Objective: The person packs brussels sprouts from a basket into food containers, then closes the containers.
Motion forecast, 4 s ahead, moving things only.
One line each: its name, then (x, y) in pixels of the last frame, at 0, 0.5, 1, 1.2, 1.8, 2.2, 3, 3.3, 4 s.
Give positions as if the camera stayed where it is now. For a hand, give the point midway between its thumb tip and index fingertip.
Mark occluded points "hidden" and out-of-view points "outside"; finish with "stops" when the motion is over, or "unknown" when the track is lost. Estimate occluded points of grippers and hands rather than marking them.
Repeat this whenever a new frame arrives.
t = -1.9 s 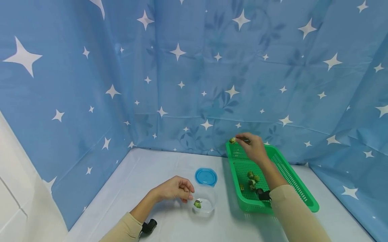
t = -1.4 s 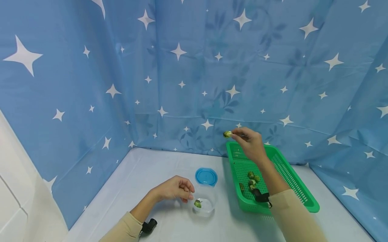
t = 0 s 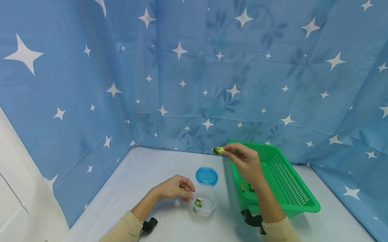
small pale-stemmed brussels sprout: (218, 151) (217, 155) (215, 159) (214, 161) (209, 170) (207, 174) (207, 190) (207, 191) (207, 198)
right hand: (227, 153) (226, 158) (224, 160) (222, 162) (217, 170) (214, 175) (212, 188) (212, 190) (211, 196)

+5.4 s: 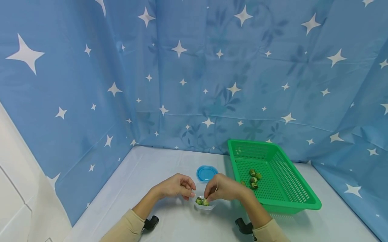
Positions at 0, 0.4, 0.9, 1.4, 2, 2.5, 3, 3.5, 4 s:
right hand: (209, 202) (209, 203) (208, 202) (206, 193) (207, 175) (214, 161) (224, 150) (235, 143) (241, 143)

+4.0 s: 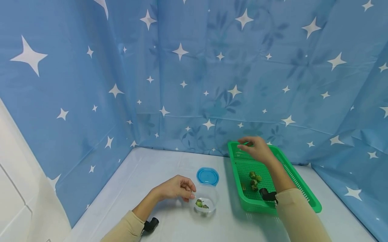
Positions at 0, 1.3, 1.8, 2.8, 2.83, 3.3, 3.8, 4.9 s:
right hand: (241, 145) (249, 154) (250, 159) (254, 168) (254, 168) (254, 171) (255, 174) (254, 175)

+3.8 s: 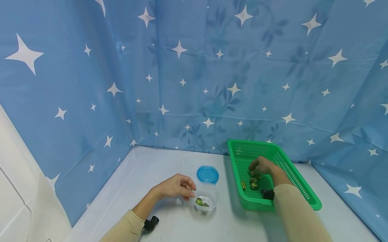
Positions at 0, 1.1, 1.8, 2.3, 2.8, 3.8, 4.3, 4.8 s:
round green brussels sprout: (252, 173) (251, 174) (249, 168) (246, 161) (244, 152) (237, 137) (230, 135) (226, 137)
right hand: (255, 172) (254, 174) (252, 168) (247, 160) (245, 152) (240, 137) (234, 136) (230, 139)

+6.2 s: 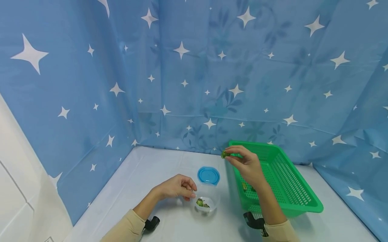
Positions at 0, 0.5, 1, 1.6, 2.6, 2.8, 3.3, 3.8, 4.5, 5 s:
round green brussels sprout: (225, 155) (221, 158) (219, 160) (215, 172) (212, 182) (212, 183) (212, 188) (211, 191) (212, 198) (212, 203)
right hand: (230, 157) (225, 159) (223, 162) (218, 173) (214, 183) (214, 185) (214, 190) (214, 193) (214, 199) (215, 202)

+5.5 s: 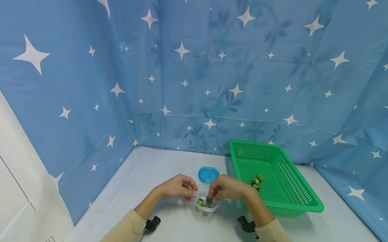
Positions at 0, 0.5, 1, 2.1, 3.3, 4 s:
right hand: (215, 202) (215, 198) (215, 182) (230, 162) (239, 144) (247, 142)

